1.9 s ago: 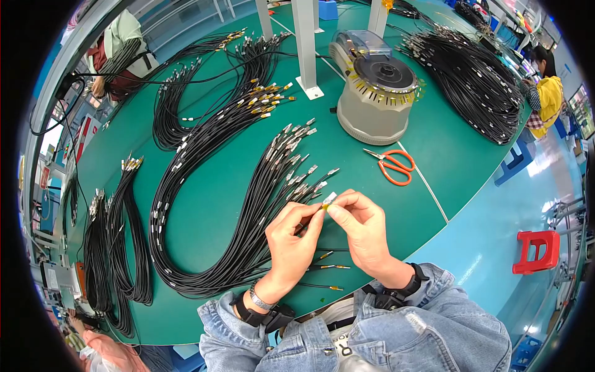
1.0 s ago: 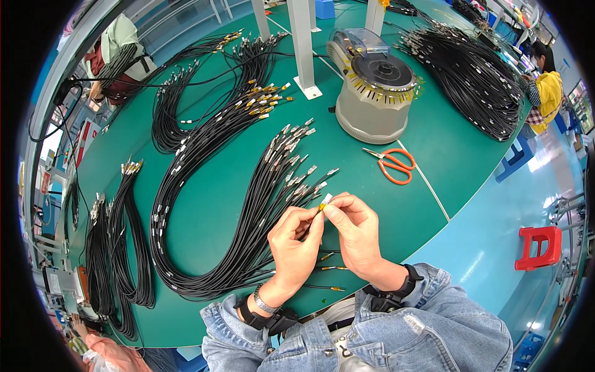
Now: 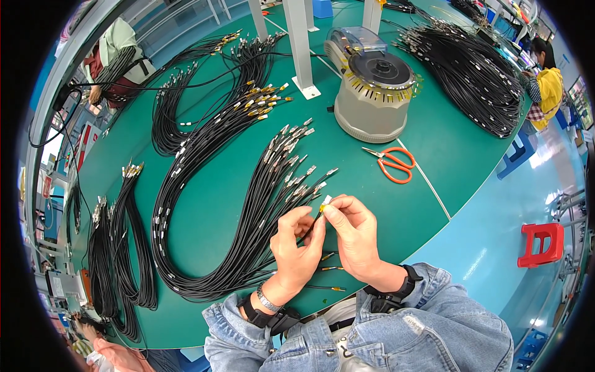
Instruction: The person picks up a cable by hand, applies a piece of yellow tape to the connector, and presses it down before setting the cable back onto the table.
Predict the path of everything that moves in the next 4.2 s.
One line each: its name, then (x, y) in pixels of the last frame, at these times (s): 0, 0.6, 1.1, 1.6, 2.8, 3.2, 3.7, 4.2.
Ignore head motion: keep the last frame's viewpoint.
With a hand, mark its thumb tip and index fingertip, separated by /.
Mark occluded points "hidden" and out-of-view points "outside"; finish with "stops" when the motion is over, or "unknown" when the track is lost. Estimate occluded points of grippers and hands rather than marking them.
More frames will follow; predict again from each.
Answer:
left hand: (319, 220)/(312, 211) (316, 218)/(318, 204) (320, 217)/(320, 204) (318, 218)/(321, 214) (320, 218)/(316, 218) (321, 219)/(318, 219) (319, 216)/(323, 228) (318, 216)/(324, 233)

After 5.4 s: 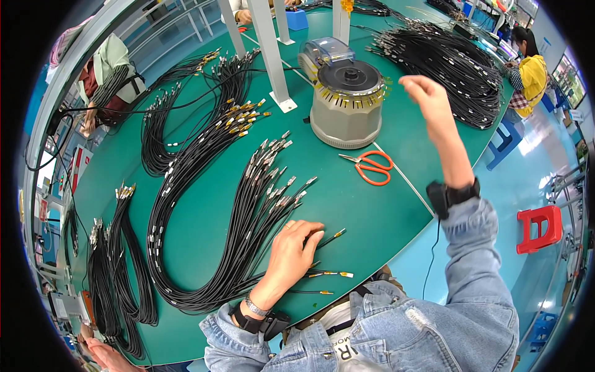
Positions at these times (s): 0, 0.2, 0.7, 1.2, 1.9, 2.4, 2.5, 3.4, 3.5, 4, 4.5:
black cable with metal connector: hidden hidden (283, 209) (292, 217) (289, 235) (290, 235) (290, 236) (294, 237) (293, 236) (294, 237) (299, 233)
piece of yellow tape: hidden (387, 78) (389, 65) (317, 206) (305, 214) (305, 216) (306, 216) (307, 219) stops
left hand: (319, 234)/(317, 229) (300, 225)/(297, 220) (286, 221)/(280, 213) (296, 219)/(301, 221) (302, 226)/(299, 227) (302, 228)/(300, 227) (302, 228)/(300, 227) (304, 229)/(300, 227) (303, 228)/(299, 224) (300, 228)/(298, 215) (302, 229)/(299, 232)
right hand: (406, 84)/(399, 84) (391, 72)/(390, 77) (394, 64)/(393, 73) (323, 210)/(323, 210) (308, 221)/(309, 220) (309, 222)/(310, 220) (309, 222)/(311, 221) (311, 221)/(312, 223) (311, 220)/(311, 223) (311, 226)/(309, 225) (311, 229)/(311, 226)

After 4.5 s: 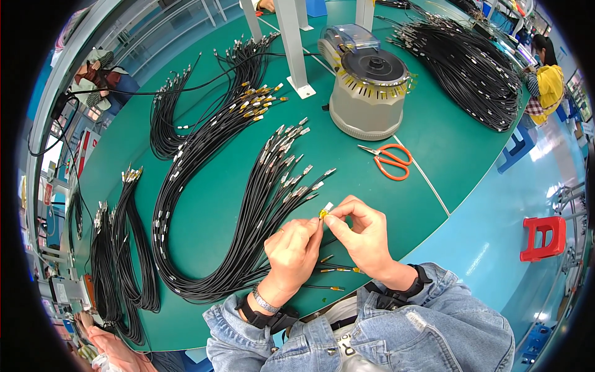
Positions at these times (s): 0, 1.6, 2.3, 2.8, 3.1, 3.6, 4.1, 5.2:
black cable with metal connector: (315, 225) (315, 228) (310, 233) (304, 227) (301, 228) (302, 230) (305, 228) (310, 225)
left hand: (318, 221)/(315, 224) (313, 223)/(319, 216) (313, 220)/(317, 209) (316, 221)/(313, 209) (314, 218)/(309, 208) (315, 218)/(311, 207) (316, 219)/(317, 207) (313, 217)/(316, 223)

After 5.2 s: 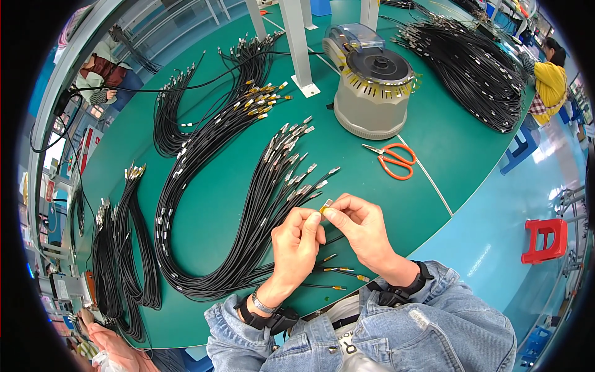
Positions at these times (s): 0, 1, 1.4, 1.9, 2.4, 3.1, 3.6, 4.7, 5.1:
black cable with metal connector: (313, 223) (314, 232) (314, 233) (318, 227) (322, 226) (322, 244) stops
black cable with metal connector: hidden hidden hidden hidden hidden hidden (286, 204) (303, 214) (297, 223)
piece of yellow tape: (324, 210) (324, 214) (325, 214) (326, 215) (337, 217) (348, 231) (348, 231) (348, 231) hidden
piece of yellow tape: hidden hidden hidden hidden hidden (423, 59) (357, 172) (333, 206) (320, 211)
left hand: (317, 215)/(320, 221) (316, 214)/(326, 231) (316, 211)/(326, 231) (324, 215)/(329, 226) (332, 219)/(329, 216) (292, 208)/(286, 201) (291, 207)/(283, 204) (313, 215)/(308, 208) (310, 215)/(305, 212)
right hand: (328, 211)/(326, 213) (328, 214)/(324, 213) (333, 204)/(327, 206) (332, 208)/(326, 211) (402, 128)/(395, 121) (424, 59)/(424, 69) (364, 172)/(360, 177) (339, 209)/(340, 211) (323, 217)/(324, 215)

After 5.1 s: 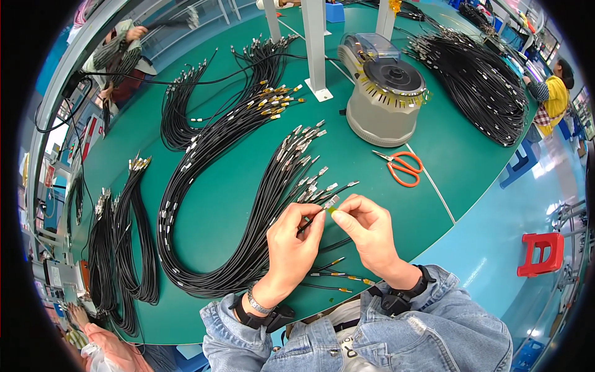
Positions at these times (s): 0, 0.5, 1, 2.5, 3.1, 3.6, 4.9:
black cable with metal connector: (308, 222) (310, 223) (311, 224) (309, 227) (310, 221) (313, 223) (319, 225)
left hand: (321, 215)/(317, 212) (324, 217)/(319, 214) (324, 217)/(319, 215) (325, 220)/(321, 207) (320, 214)/(319, 205) (322, 215)/(321, 213) (323, 217)/(326, 220)
right hand: (335, 217)/(336, 216) (334, 214)/(334, 213) (334, 213)/(336, 213) (333, 216)/(332, 214) (332, 217)/(329, 207) (334, 214)/(331, 211) (335, 212)/(333, 212)

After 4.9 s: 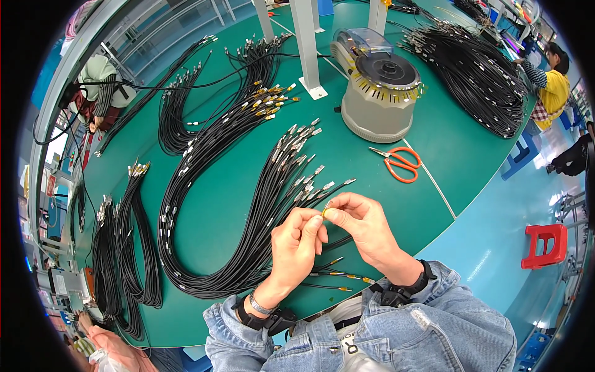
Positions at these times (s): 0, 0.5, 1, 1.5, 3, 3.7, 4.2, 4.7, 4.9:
black cable with metal connector: (316, 225) (313, 228) (314, 227) (308, 232) (329, 267) hidden hidden hidden hidden
black cable with metal connector: hidden hidden hidden hidden (302, 206) (302, 219) (301, 225) stops
piece of yellow tape: (324, 213) (322, 211) (329, 213) (325, 219) (365, 262) hidden hidden hidden hidden
piece of yellow tape: hidden hidden hidden hidden (420, 83) (323, 210) stops
left hand: (318, 217)/(321, 221) (314, 210)/(324, 223) (328, 221)/(322, 225) (328, 225)/(323, 226) (305, 211)/(303, 207) (311, 214)/(308, 207) (314, 217)/(311, 204) (316, 218)/(313, 209) (316, 218)/(313, 209)
right hand: (330, 212)/(328, 212) (334, 206)/(326, 203) (332, 210)/(327, 210) (333, 212)/(328, 216) (423, 81)/(421, 86) (329, 216)/(328, 215) (324, 214)/(323, 213) stops

